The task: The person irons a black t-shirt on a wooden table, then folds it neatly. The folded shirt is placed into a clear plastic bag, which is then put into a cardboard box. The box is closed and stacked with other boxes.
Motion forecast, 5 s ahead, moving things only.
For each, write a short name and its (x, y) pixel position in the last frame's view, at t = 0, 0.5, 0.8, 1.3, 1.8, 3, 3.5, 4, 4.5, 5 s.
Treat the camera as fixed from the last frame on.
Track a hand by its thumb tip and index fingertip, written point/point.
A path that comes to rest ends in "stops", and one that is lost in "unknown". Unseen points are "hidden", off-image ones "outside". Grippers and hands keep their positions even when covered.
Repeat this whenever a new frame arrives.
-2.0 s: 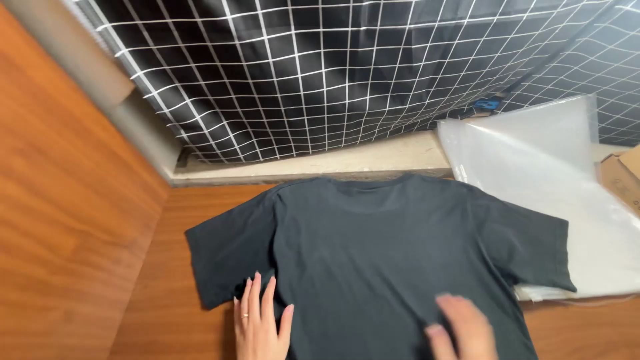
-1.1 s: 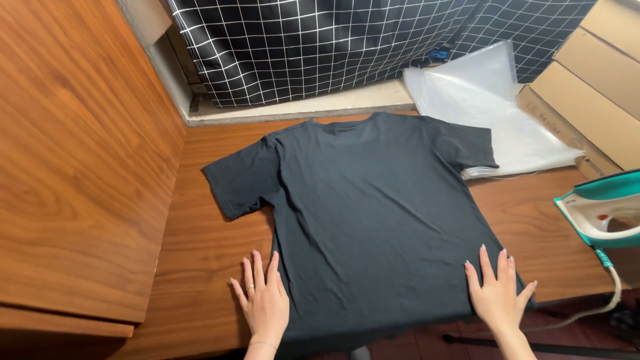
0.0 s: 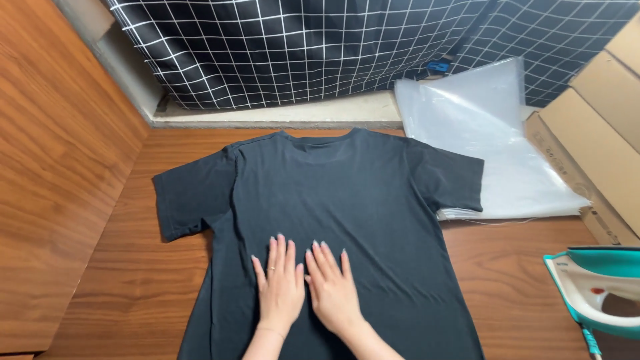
teal and white iron: (603, 287) (603, 287) (603, 287) (603, 287) (603, 287) (603, 287) (603, 287) (638, 287) (562, 320) (231, 262)
left hand: (302, 267)/(292, 242) (249, 268)/(238, 243) (287, 229)/(273, 209) (284, 221)/(278, 198) (266, 184)/(255, 164) (292, 247)/(277, 209) (273, 277)/(262, 250) (271, 279)/(261, 252) (218, 239)/(209, 223) (152, 223)/(142, 207)
right hand: (309, 277)/(307, 253) (419, 260)/(419, 239) (312, 231)/(310, 211) (359, 234)/(348, 204) (394, 178)/(399, 164) (401, 245)/(407, 220) (464, 307)/(474, 284) (605, 309)/outside (592, 313)/(585, 328) (230, 252)/(234, 252)

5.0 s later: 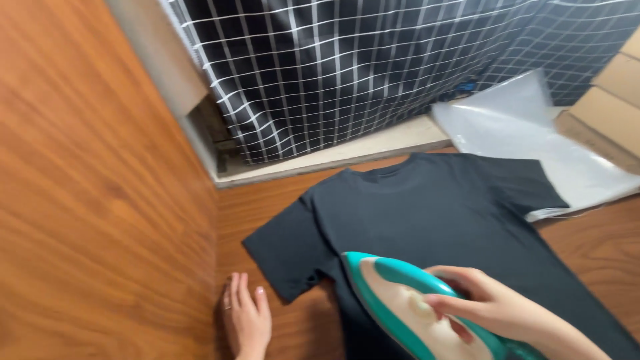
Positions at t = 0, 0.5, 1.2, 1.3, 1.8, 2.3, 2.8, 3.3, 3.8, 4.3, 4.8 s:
teal and white iron: (415, 310) (296, 277) (299, 249) (303, 251) (290, 266) (275, 294) (425, 289) (352, 237) (407, 216) (472, 206) (472, 205)
left hand: (258, 290)/(243, 275) (264, 273)/(253, 251) (262, 277)/(254, 253) (260, 261)/(261, 249) (287, 248)/(294, 245) (306, 300)/(300, 289) (345, 243)/(342, 243) (302, 242)/(282, 227) (301, 239)/(283, 226) (296, 240)/(277, 228) (440, 196)/(432, 186)
right hand: (422, 300)/(412, 299) (263, 256)/(280, 268) (278, 211)/(291, 228) (299, 219)/(311, 214) (374, 290)/(361, 301) (344, 279)/(323, 290) (413, 267)/(414, 276) (348, 206)/(356, 213) (412, 184)/(418, 194) (490, 173)/(492, 189) (491, 168)/(493, 185)

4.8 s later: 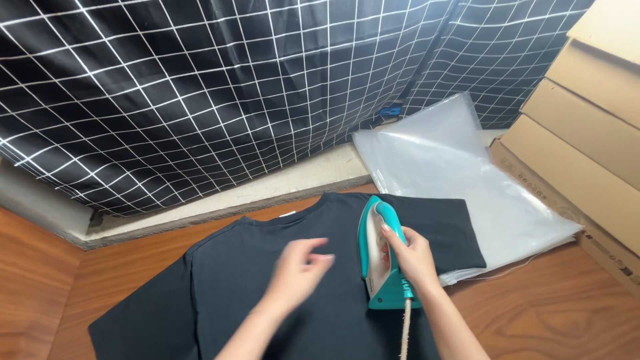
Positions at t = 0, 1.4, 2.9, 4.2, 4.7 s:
teal and white iron: (385, 255) (213, 313) outside outside outside
left hand: (329, 259)/(325, 242) (197, 313)/(203, 299) outside outside outside
right hand: (383, 226)/(386, 248) (399, 259)/(403, 255) outside outside outside

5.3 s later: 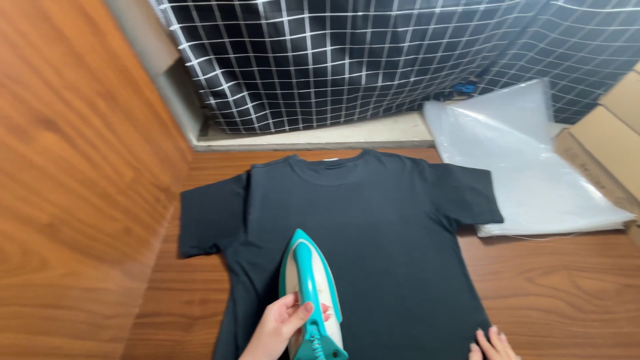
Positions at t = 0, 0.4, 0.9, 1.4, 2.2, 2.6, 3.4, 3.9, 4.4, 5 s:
teal and white iron: (310, 298) (243, 306) (223, 303) outside outside outside outside outside outside outside
left hand: (312, 306)/(321, 299) (236, 313)/(254, 301) outside/(220, 336) outside/(211, 337) outside/(219, 338) outside/(219, 334) outside outside outside outside
right hand: (476, 340)/(480, 328) (491, 342)/(494, 331) (223, 284)/(237, 262) outside outside/(447, 359) outside outside outside outside outside

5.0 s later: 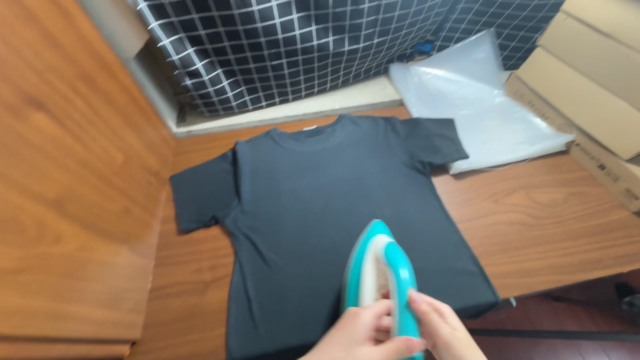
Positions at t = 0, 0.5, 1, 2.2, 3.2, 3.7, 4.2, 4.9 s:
teal and white iron: (383, 290) (548, 215) (481, 152) (422, 147) (400, 159) (382, 164) (488, 179) (533, 234)
left hand: (414, 345)/(413, 317) (417, 163)/(420, 167) (395, 144)/(384, 128) (341, 178)/(327, 163) (424, 155)/(418, 157) (415, 162)/(404, 162) (517, 203)/(510, 212) (291, 296)/(275, 275)
right hand: (414, 297)/(390, 292) (563, 219)/(554, 219) (497, 155)/(488, 152) (417, 134)/(422, 146) (394, 130)/(382, 139) (404, 131)/(396, 142) (519, 214)/(506, 208) (547, 273)/(550, 275)

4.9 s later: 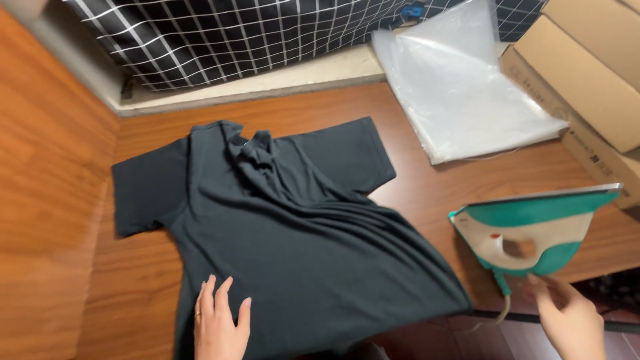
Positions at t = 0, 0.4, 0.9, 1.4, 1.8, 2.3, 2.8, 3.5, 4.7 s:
teal and white iron: (530, 230) (530, 230) (530, 230) (530, 230) (530, 230) (503, 224) (232, 334) (278, 303) (423, 268)
left hand: (248, 301)/(231, 279) (241, 301)/(226, 276) (226, 248)/(216, 227) (223, 200)/(214, 182) (172, 275)/(158, 256) (166, 324)/(154, 300) (173, 319)/(154, 295) (167, 324)/(166, 296) (436, 282)/(437, 268)
right hand: (526, 281)/(528, 280) (408, 273)/(406, 250) (388, 224)/(393, 205) (369, 185)/(374, 168) (456, 273)/(463, 265) (502, 245)/(495, 244) (228, 312)/(238, 304) (274, 277)/(285, 279) (478, 261)/(448, 264)

